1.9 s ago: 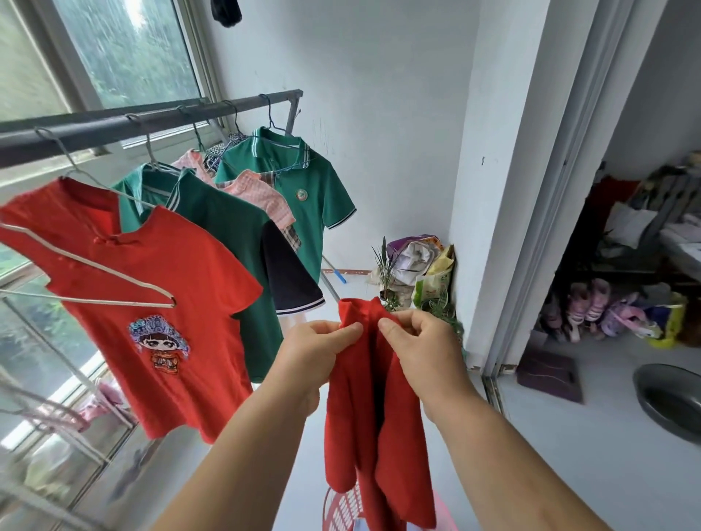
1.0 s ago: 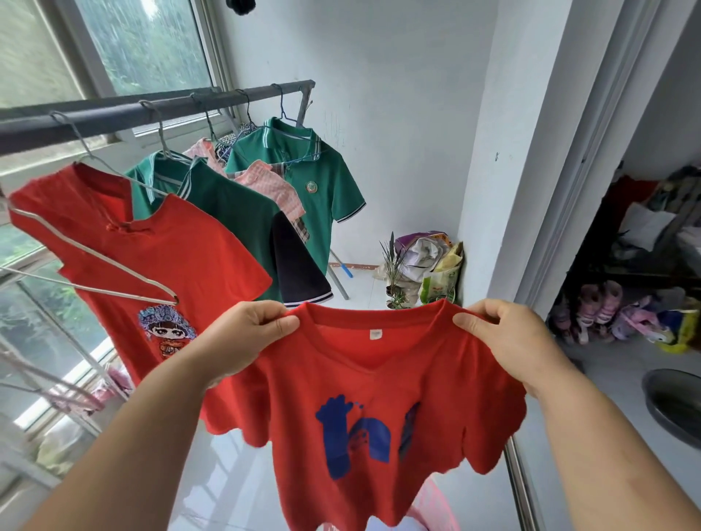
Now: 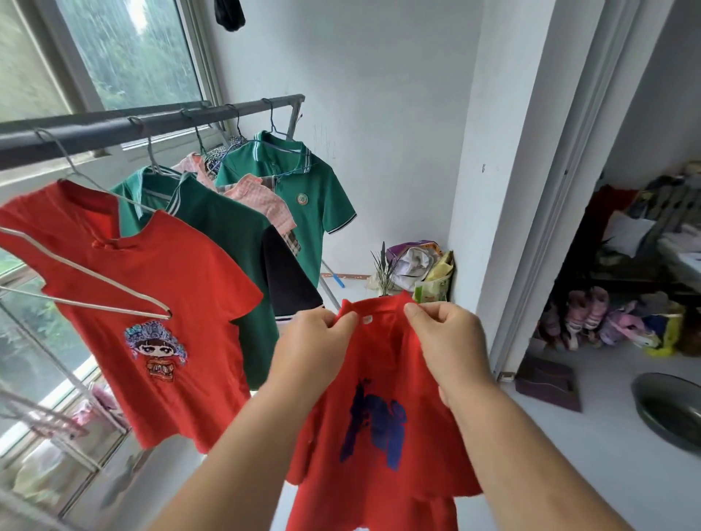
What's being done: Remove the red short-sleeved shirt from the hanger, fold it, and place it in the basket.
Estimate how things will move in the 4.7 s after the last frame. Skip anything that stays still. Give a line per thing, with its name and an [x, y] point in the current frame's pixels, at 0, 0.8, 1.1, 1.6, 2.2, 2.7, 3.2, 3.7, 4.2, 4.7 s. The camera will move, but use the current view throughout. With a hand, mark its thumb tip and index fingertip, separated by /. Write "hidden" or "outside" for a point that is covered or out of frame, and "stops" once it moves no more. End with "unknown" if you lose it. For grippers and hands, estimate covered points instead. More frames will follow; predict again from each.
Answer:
red T-shirt with blue "hi" print: [378, 416] [352, 402] [354, 406] [380, 413] [388, 372] [400, 389] [405, 372] [398, 380] [418, 389] [417, 388]
left hand: [352, 311]/[332, 347] [358, 309]/[367, 325] [356, 304]/[366, 324] [340, 339]/[339, 313] [316, 327]/[321, 327] [344, 356]/[342, 346] [306, 346]/[309, 348] [353, 382]/[370, 327] [377, 400]/[389, 383] [343, 347]/[349, 321]
right hand: [408, 301]/[409, 318] [382, 318]/[371, 298] [382, 320]/[369, 291] [372, 322]/[361, 298] [406, 291]/[392, 269] [415, 295]/[401, 273] [441, 280]/[426, 259] [418, 304]/[401, 278] [450, 306]/[431, 280] [460, 307]/[448, 284]

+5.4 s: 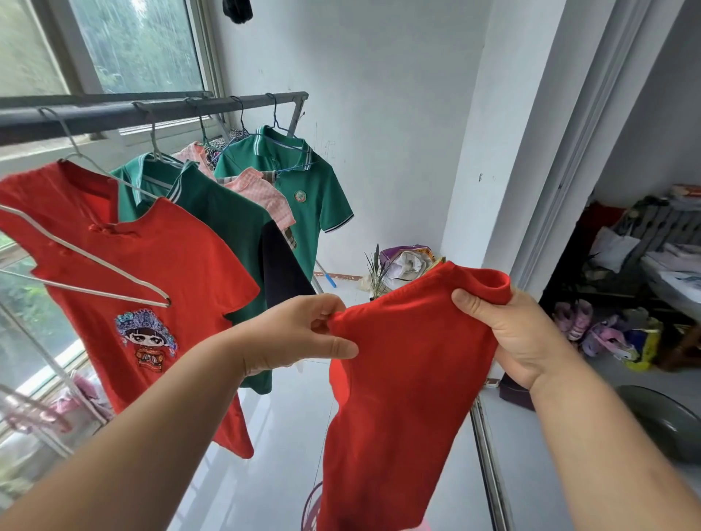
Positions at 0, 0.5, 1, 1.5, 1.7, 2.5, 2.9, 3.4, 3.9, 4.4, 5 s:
red T-shirt with blue "hi" print: [405, 389] [408, 399] [409, 412] [407, 435] [406, 440] outside outside outside outside outside [376, 498]
left hand: [358, 353]/[343, 338] [355, 350]/[352, 333] [359, 370]/[356, 358] [368, 416]/[364, 403] [365, 432]/[363, 419] outside outside outside outside outside [351, 504]/[362, 489]
right hand: [458, 300]/[446, 280] [455, 310]/[442, 288] [458, 341]/[449, 320] [445, 390]/[441, 375] [438, 405]/[437, 394] outside outside outside outside outside [404, 508]/[392, 488]

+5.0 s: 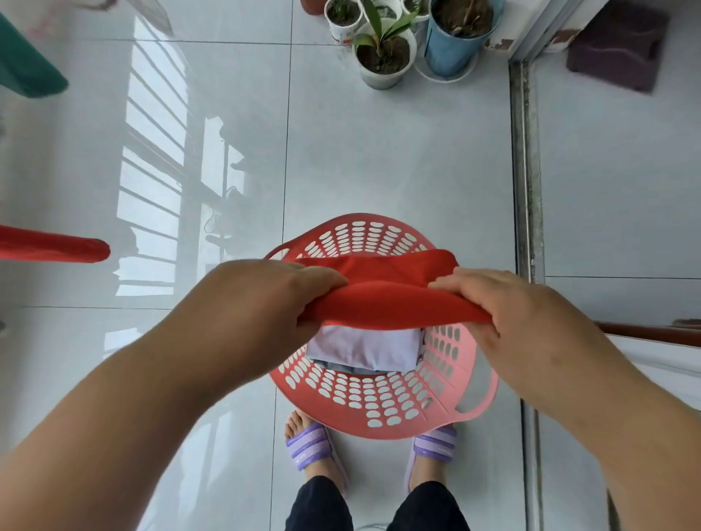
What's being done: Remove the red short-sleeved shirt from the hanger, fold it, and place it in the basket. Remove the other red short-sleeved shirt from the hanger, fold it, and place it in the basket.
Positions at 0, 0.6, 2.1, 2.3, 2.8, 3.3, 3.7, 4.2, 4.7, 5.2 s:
red T-shirt with blue "hi" print: [381, 293] [368, 342] [364, 314] [364, 314] [367, 324] [367, 324] [367, 324] hidden hidden hidden
red shirt with embroidered cartoon figure: [46, 245] [46, 245] [46, 245] [46, 245] [46, 245] [46, 245] [46, 245] [46, 245] outside outside
left hand: [322, 328]/[347, 293] [330, 399]/[351, 387] [309, 336]/[307, 305] [321, 357]/[322, 344] [333, 345]/[326, 335] [241, 403]/[225, 356] unknown
right hand: [453, 317]/[419, 277] [412, 405]/[396, 388] [421, 348]/[421, 331] [404, 361]/[401, 349] [417, 356]/[416, 353] [486, 392]/[464, 379] unknown

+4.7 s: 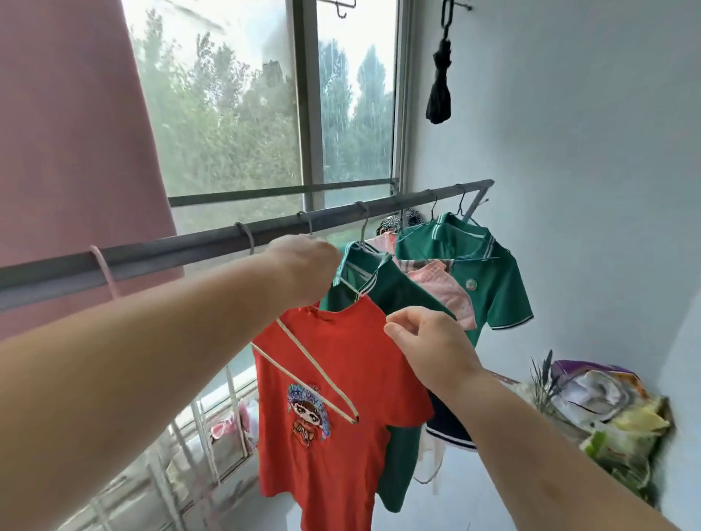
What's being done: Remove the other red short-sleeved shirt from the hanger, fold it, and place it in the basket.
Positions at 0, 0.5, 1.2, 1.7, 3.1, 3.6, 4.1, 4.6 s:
red shirt with embroidered cartoon figure: [334, 400] [324, 363] [383, 379] [369, 418] [360, 411] [428, 441] [453, 414] [544, 430]
white wire hanger: [342, 282] [362, 291] [376, 264] [357, 248] [360, 226] [356, 248] [355, 241] [355, 241]
left hand: [318, 262]/[330, 264] [348, 271]/[357, 281] [356, 216]/[373, 227] [335, 211]/[353, 218] [342, 183]/[358, 194] [353, 203]/[363, 213] [503, 267]/[499, 234] [532, 326]/[537, 349]
right hand: [388, 322]/[384, 318] [375, 300]/[375, 304] [419, 311]/[418, 320] [402, 333]/[401, 348] [413, 324]/[408, 337] [425, 325]/[418, 335] [472, 304]/[466, 311] [579, 338]/[579, 340]

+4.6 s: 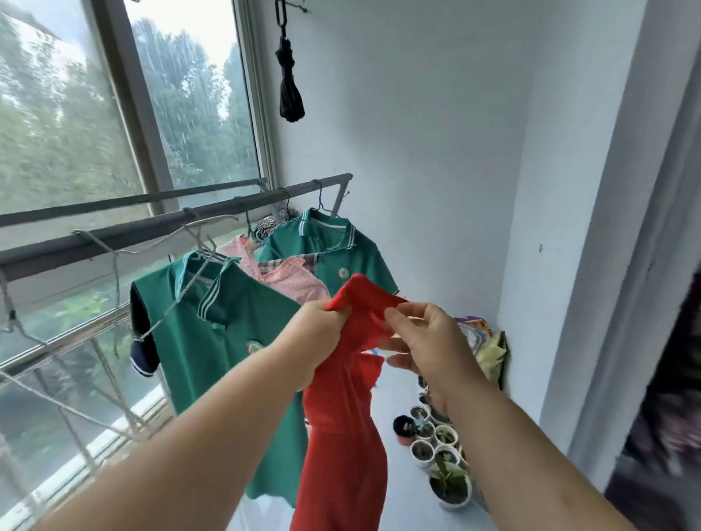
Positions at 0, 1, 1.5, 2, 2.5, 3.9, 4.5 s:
red shirt with embroidered cartoon figure: [345, 405] [381, 508] outside outside outside outside [433, 497]
left hand: [352, 308]/[360, 328] [354, 361]/[363, 375] [407, 514]/[404, 509] [425, 473]/[430, 490] [449, 483]/[451, 477] [436, 437]/[442, 434] [402, 385]/[419, 397]
right hand: [385, 311]/[389, 311] [394, 459]/[398, 466] [397, 456]/[410, 468] [435, 464]/[445, 478] [455, 459]/[459, 465] [419, 395]/[424, 396] [430, 453]/[454, 381]

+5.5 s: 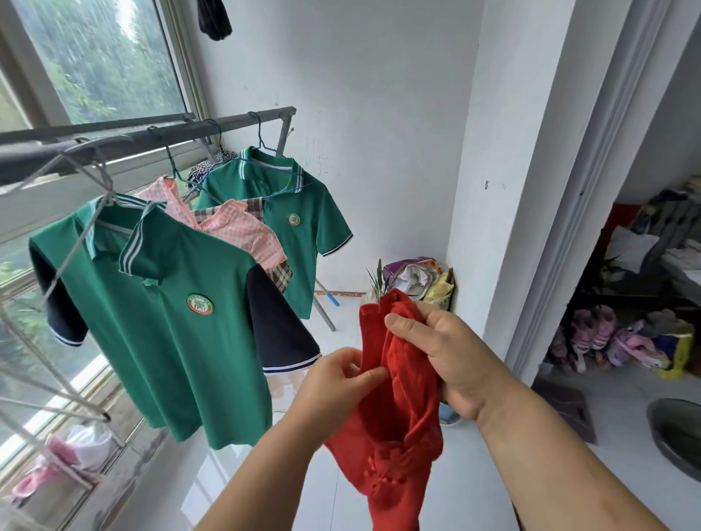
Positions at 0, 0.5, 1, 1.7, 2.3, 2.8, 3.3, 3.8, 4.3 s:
red shirt with embroidered cartoon figure: [394, 422] [401, 424] [366, 446] [352, 428] [356, 433] [369, 434] [380, 426] [379, 424] [389, 428]
left hand: [390, 369]/[380, 369] [324, 335]/[328, 349] [329, 330]/[327, 345] [317, 302]/[327, 316] [298, 300]/[310, 315] [309, 314]/[311, 332] [333, 347]/[321, 347] [313, 364]/[314, 358] [327, 362]/[327, 344]
right hand: [384, 321]/[379, 318] [433, 326]/[442, 341] [425, 364]/[439, 361] [421, 341]/[423, 342] [415, 356]/[428, 353] [425, 331]/[432, 325] [453, 302]/[446, 306] [471, 298]/[462, 314] [469, 302]/[456, 315]

